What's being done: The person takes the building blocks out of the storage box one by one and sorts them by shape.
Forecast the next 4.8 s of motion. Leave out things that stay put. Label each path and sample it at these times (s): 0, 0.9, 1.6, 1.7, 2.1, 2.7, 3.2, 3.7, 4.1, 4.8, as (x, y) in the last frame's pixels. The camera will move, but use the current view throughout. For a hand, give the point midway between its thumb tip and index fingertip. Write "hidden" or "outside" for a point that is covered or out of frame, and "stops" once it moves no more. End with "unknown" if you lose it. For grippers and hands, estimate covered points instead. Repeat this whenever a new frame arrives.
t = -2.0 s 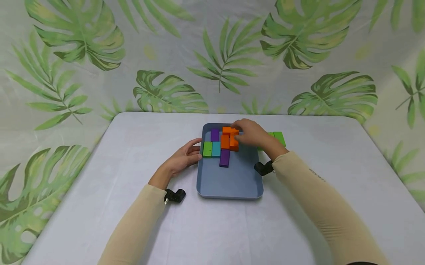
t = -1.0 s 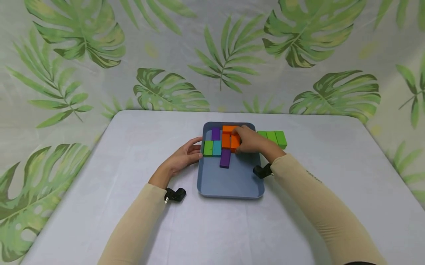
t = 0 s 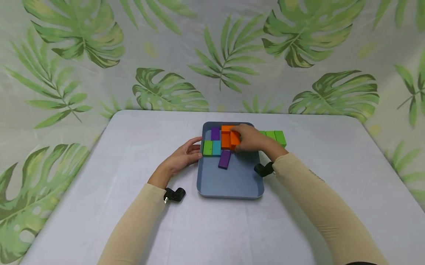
orange block: (234, 141) (260, 141) (277, 142) (279, 141) (287, 134) (296, 135) (292, 138) stops
right hand: (235, 139) (259, 141) (276, 143) (278, 141) (286, 133) (294, 135) (290, 137) (287, 138) stops

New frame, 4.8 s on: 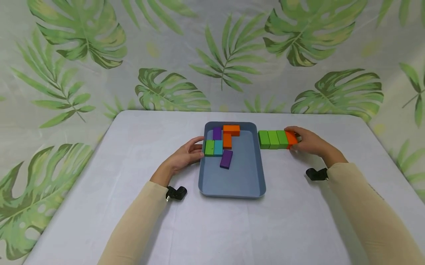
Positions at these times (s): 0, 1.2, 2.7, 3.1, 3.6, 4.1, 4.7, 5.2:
orange block: (231, 130) (231, 130) (231, 130) (231, 130) (232, 135) (232, 137) (235, 134) (241, 135)
right hand: (289, 138) (287, 121) (232, 135) (234, 133) (235, 135) (233, 137) (235, 133) (241, 134)

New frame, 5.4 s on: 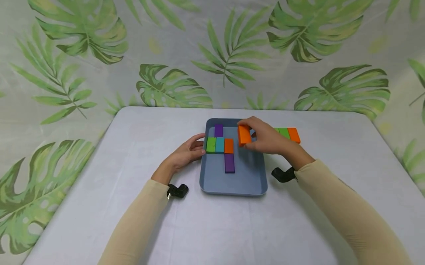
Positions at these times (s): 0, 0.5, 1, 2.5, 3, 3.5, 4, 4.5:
orange block: (244, 135) (248, 140) (253, 139) (302, 130) (308, 134) (304, 138) stops
right hand: (243, 135) (247, 139) (253, 138) (301, 130) (307, 134) (302, 138) stops

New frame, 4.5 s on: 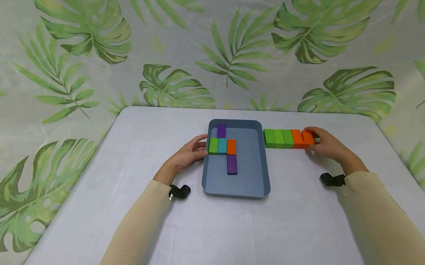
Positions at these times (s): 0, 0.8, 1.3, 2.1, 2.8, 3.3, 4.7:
right hand: (307, 139) (306, 138) (312, 131) (297, 116) (253, 126) (238, 130) (234, 143)

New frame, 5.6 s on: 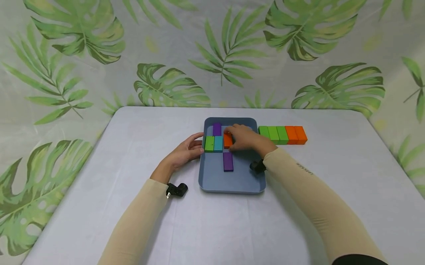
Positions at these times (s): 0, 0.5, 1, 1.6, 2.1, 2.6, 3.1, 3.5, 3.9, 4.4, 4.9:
orange block: (228, 141) (229, 140) (235, 130) (267, 134) (276, 144) (275, 151) (272, 155) (270, 155) (269, 156) stops
right hand: (229, 141) (229, 140) (236, 132) (267, 135) (275, 145) (275, 151) (272, 155) (269, 155) (268, 155) (269, 154) (269, 142)

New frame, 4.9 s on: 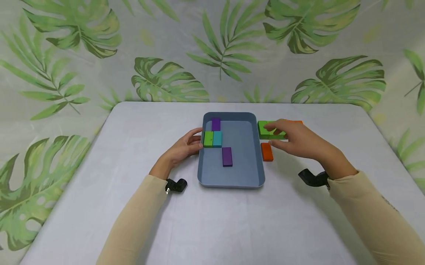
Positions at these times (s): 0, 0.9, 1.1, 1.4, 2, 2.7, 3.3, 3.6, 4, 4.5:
purple block: (227, 156) (227, 156) (225, 157) (225, 158) (225, 154) (226, 135) (239, 130) (248, 128) (257, 126) (274, 132)
right hand: (268, 137) (225, 150) (227, 157) (227, 158) (226, 153) (226, 135) (240, 130) (248, 128) (258, 127) (274, 132)

